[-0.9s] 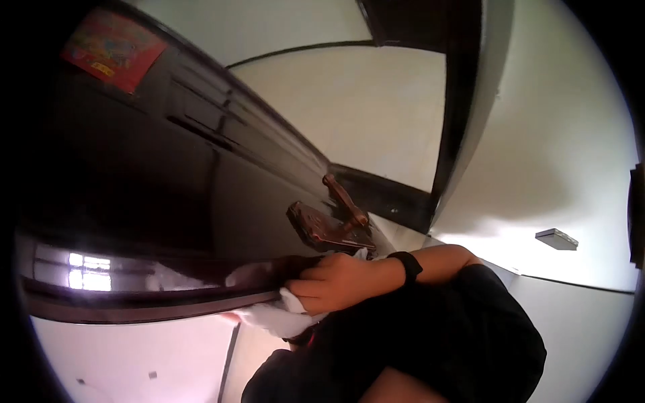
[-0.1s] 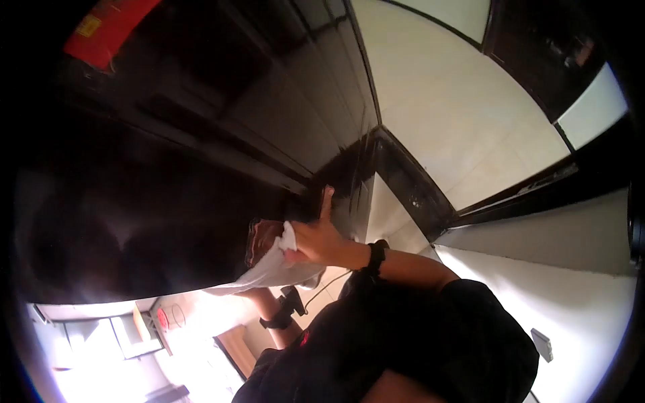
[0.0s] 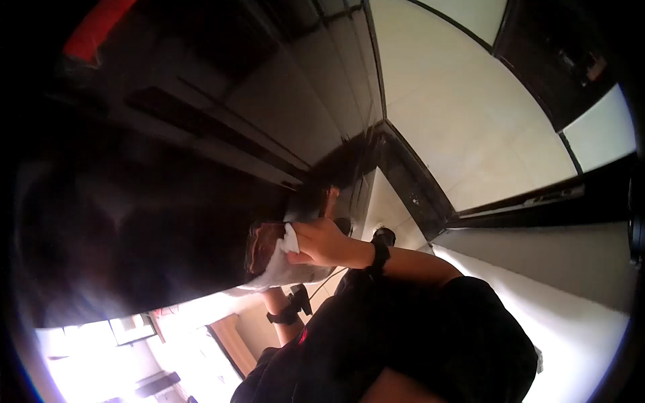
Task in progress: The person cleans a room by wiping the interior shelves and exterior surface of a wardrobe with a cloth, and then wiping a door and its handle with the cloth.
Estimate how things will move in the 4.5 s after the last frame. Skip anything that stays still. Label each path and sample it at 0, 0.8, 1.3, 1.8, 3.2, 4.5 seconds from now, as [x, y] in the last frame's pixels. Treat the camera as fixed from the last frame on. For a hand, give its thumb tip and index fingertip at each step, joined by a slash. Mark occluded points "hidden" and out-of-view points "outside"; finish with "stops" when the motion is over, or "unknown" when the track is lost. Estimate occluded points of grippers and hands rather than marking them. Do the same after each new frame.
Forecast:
white cloth: [277, 270] [245, 249] [289, 96] [243, 47] [249, 196] [251, 122]
dark glossy wooden door: [222, 166] [224, 100] [228, 66] [228, 66] [227, 132] [203, 125]
right hand: [288, 256]/[287, 239] [277, 237]/[263, 227] [299, 60]/[291, 43] [246, 23]/outside [267, 186]/[248, 186] [254, 79]/[243, 89]

